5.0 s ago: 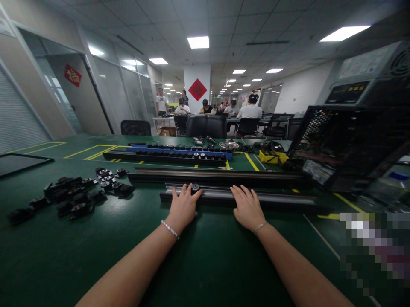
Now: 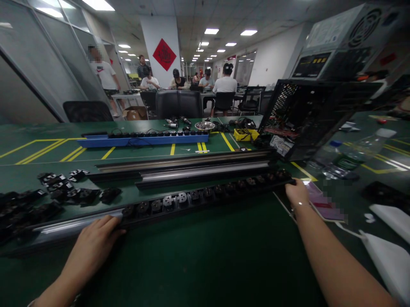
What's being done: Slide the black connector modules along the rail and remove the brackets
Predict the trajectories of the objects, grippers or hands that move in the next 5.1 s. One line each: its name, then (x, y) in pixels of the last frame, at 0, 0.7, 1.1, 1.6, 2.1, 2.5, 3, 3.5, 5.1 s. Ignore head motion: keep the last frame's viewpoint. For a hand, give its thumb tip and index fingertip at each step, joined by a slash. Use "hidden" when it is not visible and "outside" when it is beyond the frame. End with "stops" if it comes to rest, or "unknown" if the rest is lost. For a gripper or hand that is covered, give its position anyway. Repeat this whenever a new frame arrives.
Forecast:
long black rail with connector modules: (173, 207) (194, 186) (191, 187) stops
black connector module: (156, 205) (156, 205) (153, 186) (140, 188) (132, 189) (122, 191) (101, 192) (86, 194) (55, 201)
left hand: (121, 228)/(122, 224) (149, 199)/(146, 193) (155, 190)/(154, 180) (143, 191)/(141, 182) (134, 192)/(132, 182) (124, 193)/(122, 183) (104, 193)/(104, 187) (89, 195)/(87, 188) (59, 202)/(56, 198)

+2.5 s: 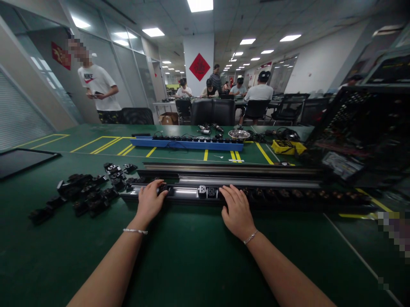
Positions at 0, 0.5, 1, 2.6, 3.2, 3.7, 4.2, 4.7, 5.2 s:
black connector module: (163, 188) (147, 186) (136, 186) (114, 187) hidden hidden hidden hidden hidden
black connector module with metal bracket: (202, 190) (202, 190) (202, 190) (202, 190) (202, 190) (207, 190) (205, 190) (195, 190) (187, 189)
left hand: (165, 190)/(163, 182) (149, 188)/(149, 182) (138, 187)/(136, 180) (116, 189)/(114, 185) (132, 177)/(129, 170) (208, 195)/(206, 184) (206, 194)/(204, 185) (197, 193)/(194, 185) (188, 192)/(186, 185)

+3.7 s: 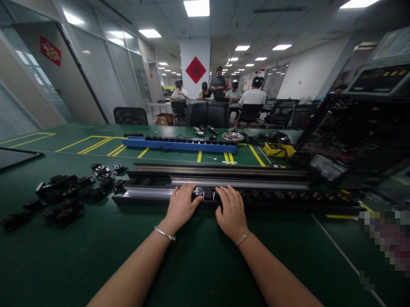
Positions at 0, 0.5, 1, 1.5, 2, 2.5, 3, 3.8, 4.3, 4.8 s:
black connector module with metal bracket: (198, 192) (195, 191) (185, 192) (177, 191) (162, 191) (159, 192) (148, 192) (131, 190) (124, 189) (118, 189)
left hand: (200, 196)/(198, 185) (198, 195)/(196, 186) (189, 195)/(187, 187) (179, 194)/(178, 187) (165, 193)/(164, 186) (164, 192)/(161, 186) (155, 190)/(151, 185) (138, 189)/(134, 185) (132, 189)/(128, 184) (125, 188)/(120, 183)

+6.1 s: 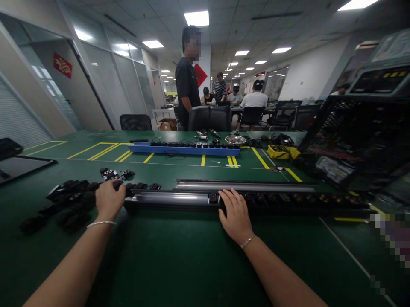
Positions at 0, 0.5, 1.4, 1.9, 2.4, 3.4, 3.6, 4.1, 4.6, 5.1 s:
black connector module with metal bracket: (213, 198) (213, 197) (211, 197) (207, 197) (199, 197) (189, 196) (187, 196) (180, 196) (174, 196) (166, 195)
left hand: (124, 185)/(120, 182) (216, 201)/(207, 195) (214, 200)/(206, 192) (212, 199)/(202, 193) (203, 197)/(194, 194) (193, 198)/(185, 194) (190, 197)/(183, 195) (183, 197)/(176, 194) (177, 197)/(169, 195) (170, 196)/(163, 195)

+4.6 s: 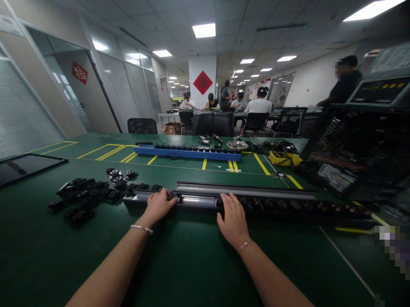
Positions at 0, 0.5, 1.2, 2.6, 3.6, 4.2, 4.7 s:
black connector module with metal bracket: (174, 197) (167, 196) (158, 195) (138, 194) (117, 195) (114, 195) hidden
left hand: (176, 198)/(169, 196) (170, 197)/(164, 196) (161, 196)/(155, 195) (141, 194)/(134, 195) (123, 194)/(113, 193) (122, 191)/(111, 188) (211, 205)/(210, 191)

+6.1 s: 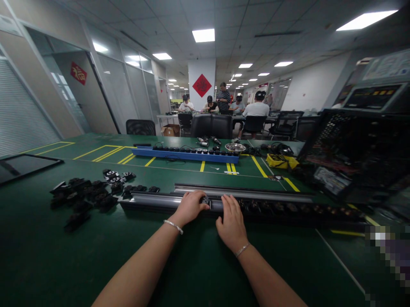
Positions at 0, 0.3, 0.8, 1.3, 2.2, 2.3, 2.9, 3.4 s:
black connector module with metal bracket: (205, 201) (200, 201) (190, 201) (180, 200) (166, 198) (162, 197) (149, 195) (138, 193)
left hand: (208, 206)/(207, 198) (201, 205)/(202, 196) (190, 205)/(192, 196) (179, 203)/(181, 195) (164, 200)/(166, 193) (161, 200)/(163, 192) (149, 197)/(150, 190) (138, 196)/(139, 189)

